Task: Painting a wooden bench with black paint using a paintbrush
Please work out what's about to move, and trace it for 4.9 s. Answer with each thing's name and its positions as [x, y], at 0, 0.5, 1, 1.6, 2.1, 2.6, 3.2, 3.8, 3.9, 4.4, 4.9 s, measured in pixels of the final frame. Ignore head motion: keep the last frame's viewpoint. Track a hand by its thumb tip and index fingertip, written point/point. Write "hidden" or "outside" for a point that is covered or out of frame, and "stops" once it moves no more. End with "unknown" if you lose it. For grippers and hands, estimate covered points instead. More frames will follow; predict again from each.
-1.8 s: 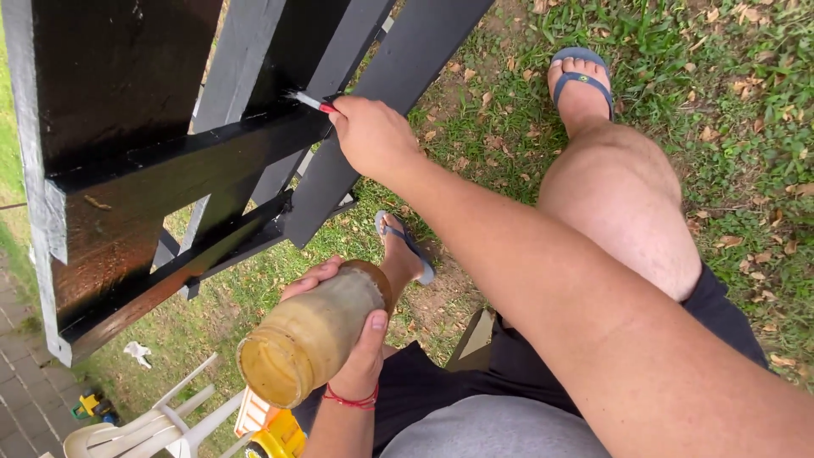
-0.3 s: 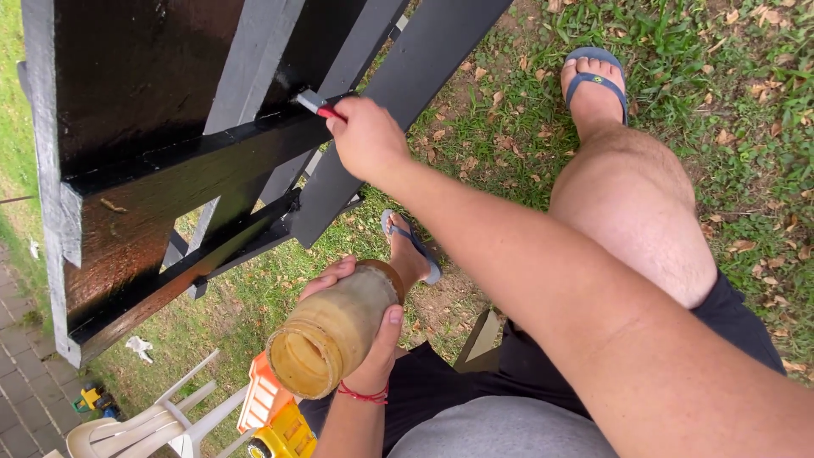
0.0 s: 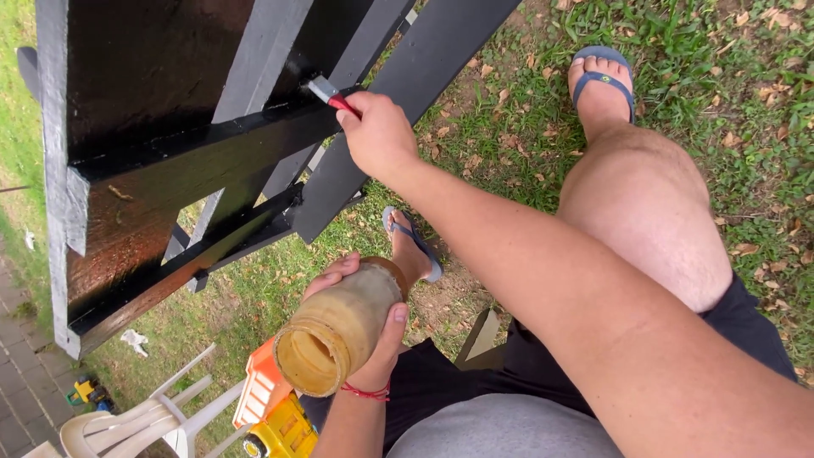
red-handled paintbrush: [342, 104] [359, 119] [347, 128] [352, 120] [338, 119] [377, 107] [372, 87] outside [451, 5] [658, 170] hidden
glass jar of amber varnish: [340, 326] [339, 320] [343, 313] [344, 312] [343, 308] [341, 307] [346, 288] [357, 291] [363, 282] [401, 263] [424, 355]
left hand: [399, 308]/[338, 277] [397, 304]/[338, 273] [401, 298]/[342, 268] [401, 296]/[344, 267] [400, 292]/[345, 263] [395, 291]/[341, 264] [400, 275]/[348, 249] [408, 279]/[356, 246] [414, 266]/[363, 238] [455, 274]/[399, 219] [485, 441]/[436, 306]
right hand: [342, 110]/[337, 123] [365, 127]/[368, 145] [347, 138]/[344, 152] [364, 126]/[355, 147] [355, 124]/[347, 129] [385, 118]/[374, 123] [386, 95]/[378, 102] [450, 12]/[435, 26] [455, 20]/[446, 48] [697, 184]/[638, 148] unknown

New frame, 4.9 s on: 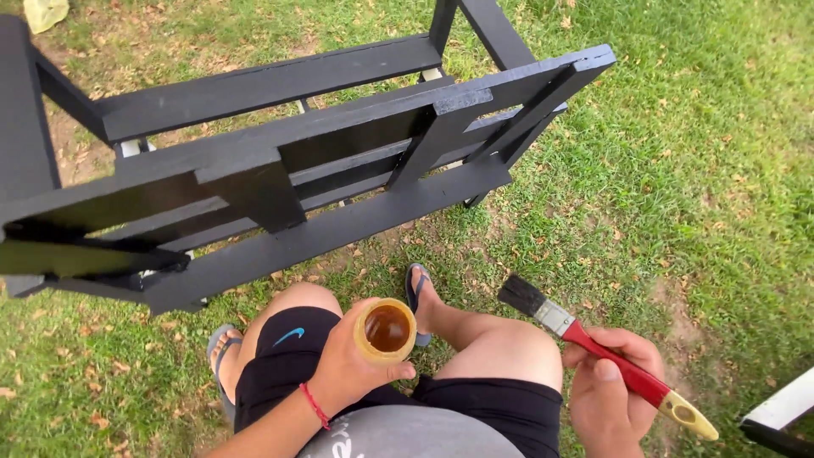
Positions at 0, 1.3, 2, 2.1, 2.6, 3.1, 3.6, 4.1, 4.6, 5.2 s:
red-handled paintbrush: [595, 349] [575, 148] [492, 107] [488, 107] [468, 128] [500, 121] [465, 145] [509, 139] [493, 149] [473, 149]
glass jar of amber varnish: [384, 331] [422, 266] [399, 259] [402, 261] [405, 260] stops
left hand: [417, 372]/[394, 308] [432, 277]/[425, 237] [414, 267]/[403, 231] [417, 271]/[407, 233] [419, 271]/[409, 232] [419, 270]/[409, 235] [422, 268]/[413, 233] [423, 266]/[417, 234] [430, 274]/[421, 235] [425, 269]/[416, 233]
right hand: [604, 363]/[605, 338] [557, 174]/[559, 161] [460, 133]/[483, 128] [456, 133]/[480, 129] [433, 163]/[452, 155] [515, 133]/[494, 113] [466, 153]/[464, 144] [505, 147]/[501, 135] [488, 160]/[483, 146] [471, 150]/[470, 146]

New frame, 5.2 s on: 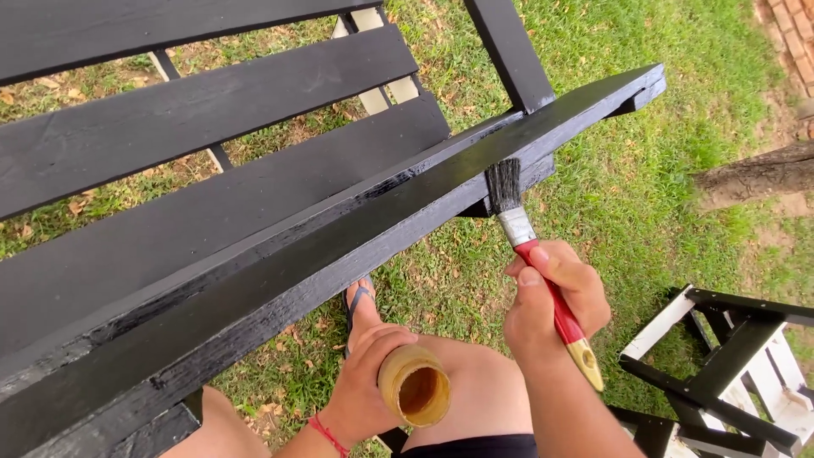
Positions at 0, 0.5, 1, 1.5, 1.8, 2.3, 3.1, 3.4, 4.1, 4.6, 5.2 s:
red-handled paintbrush: [538, 267] [543, 267] [519, 275] [537, 280] [591, 265] [593, 266] [572, 290] [724, 451] outside outside outside
glass jar of amber varnish: [413, 384] [418, 388] [417, 388] [414, 389] [412, 389] [408, 388] [415, 386] [415, 413] outside outside outside
left hand: [435, 396]/[415, 339] [438, 404]/[421, 345] [440, 416]/[421, 345] [436, 403]/[417, 344] [432, 396]/[417, 347] [431, 399]/[416, 345] [439, 402]/[422, 348] [441, 431]/[429, 378] outside outside outside
right hand: [532, 264]/[532, 261] [532, 258]/[529, 273] [511, 272]/[500, 287] [530, 266]/[528, 283] [574, 260]/[577, 261] [557, 258]/[563, 260] [554, 271]/[550, 273] [707, 440]/[708, 432] outside outside outside

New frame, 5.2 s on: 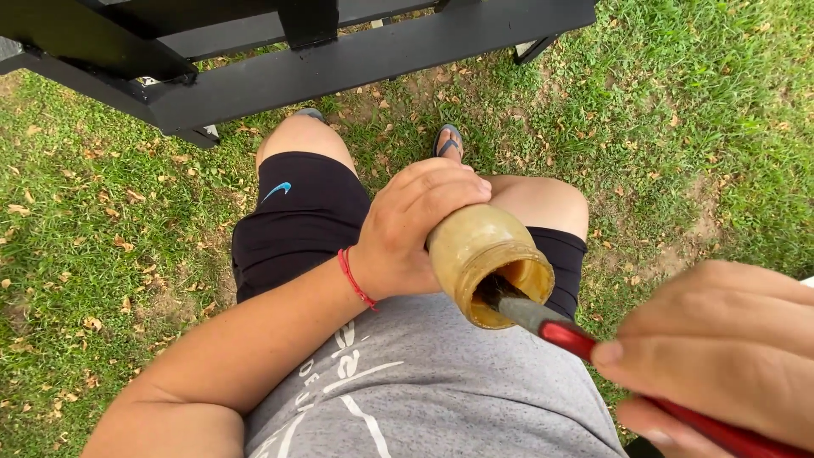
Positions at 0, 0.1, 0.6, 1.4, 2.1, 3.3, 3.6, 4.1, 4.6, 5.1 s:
red-handled paintbrush: [610, 360] [608, 363] [621, 345] [646, 304] [630, 319] [673, 164] [623, 23] outside outside outside
glass jar of amber varnish: [488, 263] [488, 261] [489, 257] [480, 253] [476, 256] [494, 147] [443, 118] [437, 97] [439, 95] [429, 99]
left hand: [492, 243]/[483, 195] [491, 241]/[481, 193] [487, 231]/[481, 190] [482, 233]/[472, 188] [479, 232]/[467, 189] [514, 174]/[498, 106] [475, 142]/[458, 91] [467, 118]/[450, 74] [467, 115]/[450, 73] [458, 121]/[442, 78]
right hand: [615, 417]/[589, 353] [617, 414]/[598, 376] [657, 384]/[618, 354] [651, 340]/[640, 279] [649, 328]/[653, 289] [709, 169]/[684, 150] [639, 41]/[632, 16] outside outside [558, 11]/outside

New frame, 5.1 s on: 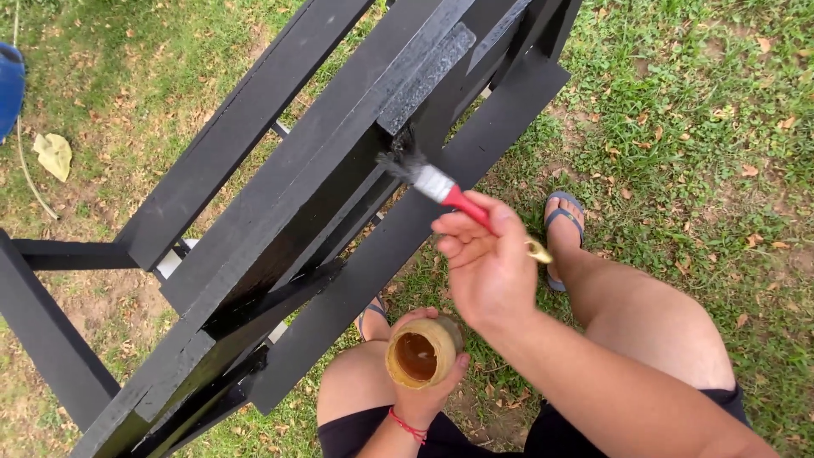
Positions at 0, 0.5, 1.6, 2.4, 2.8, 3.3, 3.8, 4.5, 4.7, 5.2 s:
red-handled paintbrush: [467, 206] [514, 186] [518, 145] [515, 130] [521, 126] [499, 134] [500, 155] [495, 139] [494, 157] [545, 123]
right hand: [496, 208]/[469, 195] [544, 194]/[512, 176] [551, 141]/[515, 136] [540, 129]/[514, 120] [547, 128]/[519, 113] [523, 137]/[499, 122] [519, 154]/[498, 143] [519, 138]/[497, 129] [508, 155]/[493, 148] [578, 139]/[552, 117]

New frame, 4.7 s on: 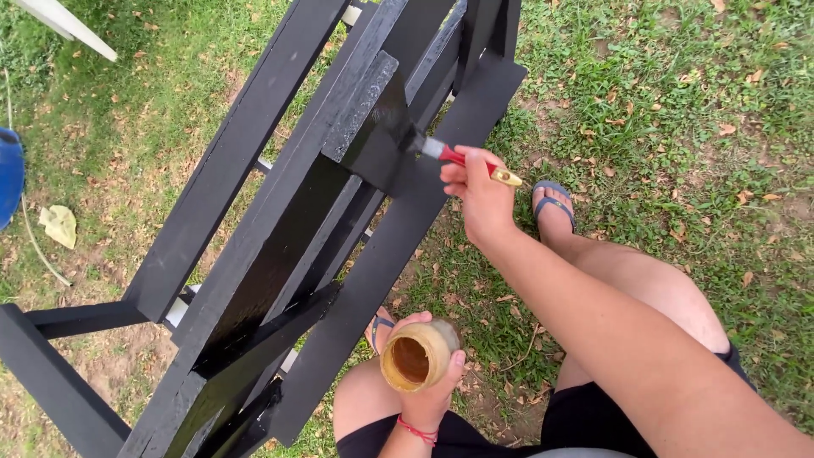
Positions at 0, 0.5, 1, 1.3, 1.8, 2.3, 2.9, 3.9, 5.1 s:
red-handled paintbrush: [459, 158] [486, 121] [443, 155] [447, 167] [433, 177] [428, 177] [423, 205] [469, 182] [460, 153]
right hand: [471, 154]/[457, 149] [518, 131]/[492, 115] [469, 152]/[447, 144] [462, 163]/[448, 159] [453, 171]/[435, 167] [450, 175]/[431, 168] [440, 222]/[424, 198] [499, 185]/[473, 180] [485, 145]/[459, 139]

